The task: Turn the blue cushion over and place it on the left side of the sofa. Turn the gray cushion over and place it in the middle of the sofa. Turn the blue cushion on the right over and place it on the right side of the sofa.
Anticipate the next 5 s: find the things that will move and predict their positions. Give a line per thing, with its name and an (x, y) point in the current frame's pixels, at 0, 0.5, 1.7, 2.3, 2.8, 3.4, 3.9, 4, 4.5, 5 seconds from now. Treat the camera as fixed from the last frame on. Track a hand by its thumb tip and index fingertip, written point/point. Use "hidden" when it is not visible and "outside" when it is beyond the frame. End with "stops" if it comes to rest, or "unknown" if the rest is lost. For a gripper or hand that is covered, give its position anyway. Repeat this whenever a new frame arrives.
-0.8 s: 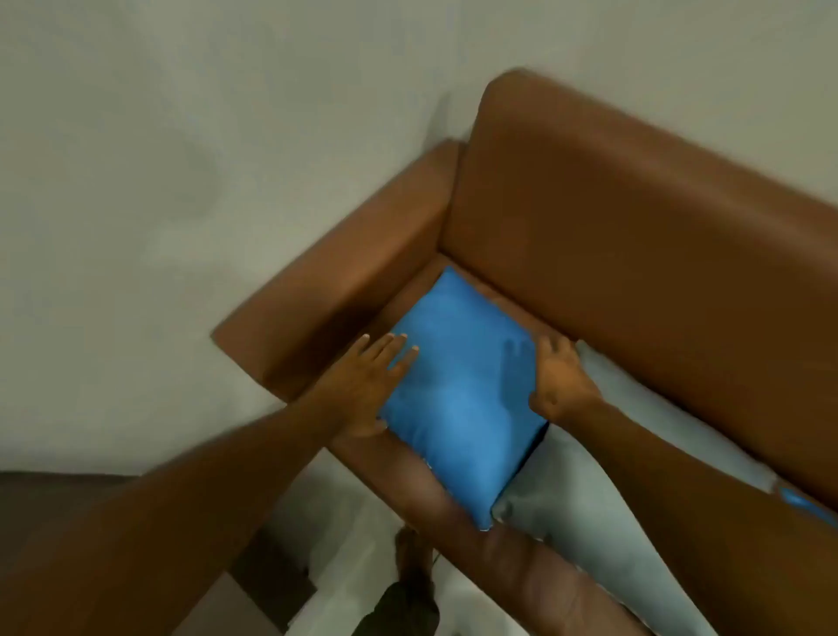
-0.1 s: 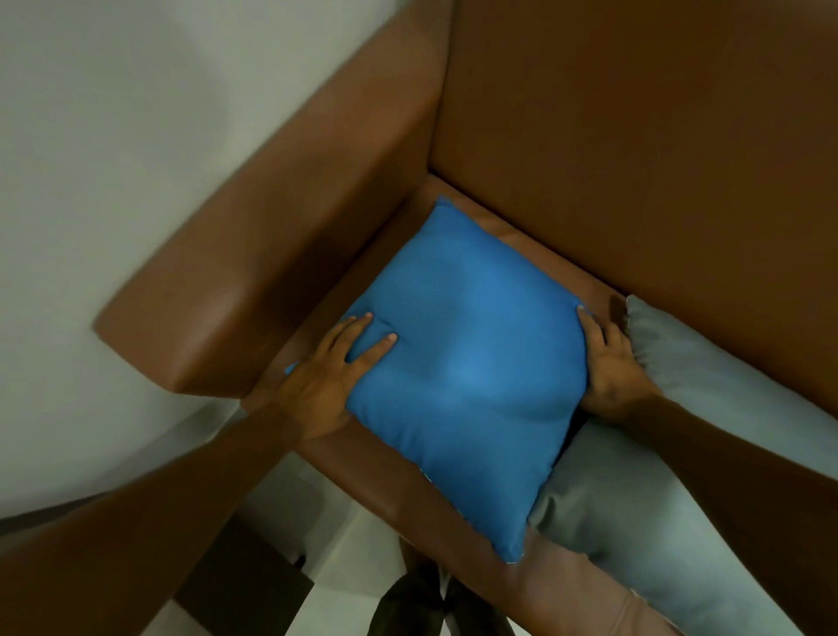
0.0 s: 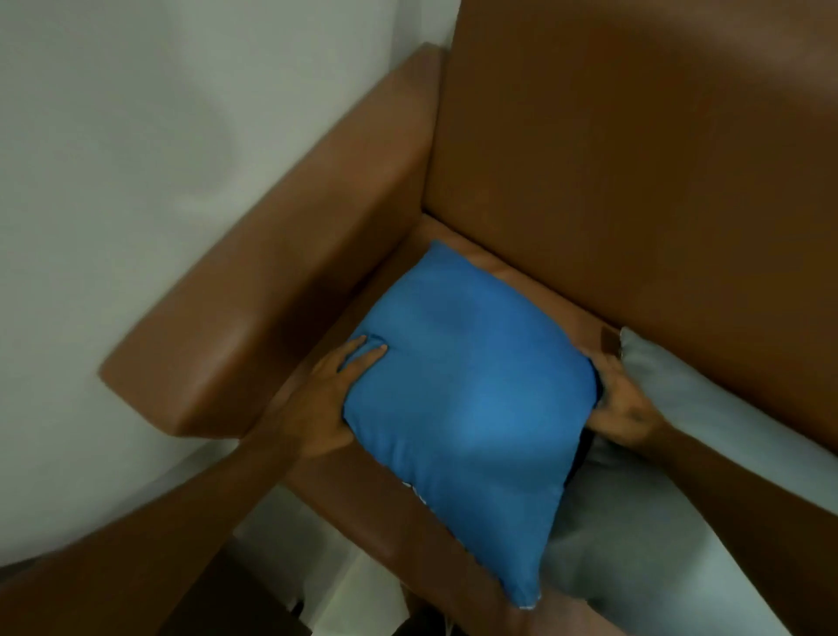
blue cushion with fan-patterned side: (471, 407) (563, 168) (563, 183) (388, 140) stops
gray cushion with cream floral side: (694, 518) (694, 518) (694, 518) (713, 532) (718, 539) (796, 379) (824, 343) (818, 341) (787, 327) (669, 321)
left hand: (379, 421)/(378, 345) (404, 167)/(429, 122) (434, 225)/(427, 163) (577, 604)/(644, 534) (643, 597)/(651, 493) (737, 398)/(678, 352) (755, 358)/(701, 315) (766, 360)/(701, 313) (719, 386)/(641, 354) outside
right hand: (560, 412)/(567, 350) (664, 294)/(692, 248) (688, 288)/(743, 262) (836, 566)/outside outside outside outside outside outside outside

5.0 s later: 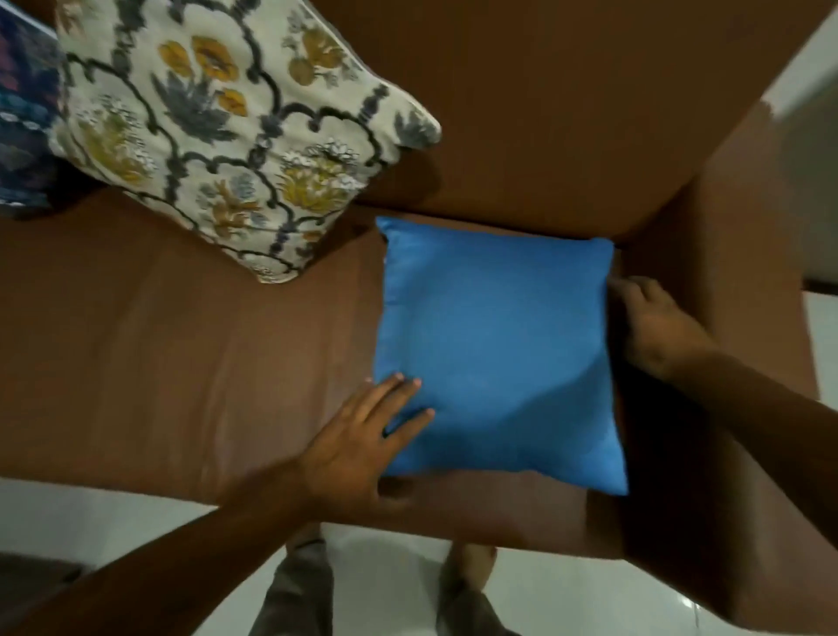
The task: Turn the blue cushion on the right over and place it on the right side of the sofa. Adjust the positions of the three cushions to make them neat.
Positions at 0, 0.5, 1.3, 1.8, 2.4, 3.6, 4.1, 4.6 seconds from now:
blue cushion with fan-patterned side: (24, 118) (24, 118) (24, 118) (24, 118) (24, 118) (24, 118) outside outside
gray cushion with cream floral side: (229, 118) (229, 118) (229, 118) (229, 118) (229, 118) (241, 83) (273, 67) (273, 67)
blue cushion with fan-patterned side: (500, 351) (496, 340) (547, 242) (573, 154) (576, 150) (380, 140) stops
left hand: (414, 491)/(429, 404) (420, 453)/(421, 389) (405, 253)/(403, 220) (418, 190)/(416, 174) (372, 237)/(384, 231) (134, 162)/(115, 169) outside outside
right hand: (628, 347)/(620, 282) (577, 310)/(573, 257) (673, 275)/(688, 243) (681, 225)/(727, 194) (667, 198)/(726, 144) (231, 112)/(281, 6) outside (44, 136)/(8, 57)

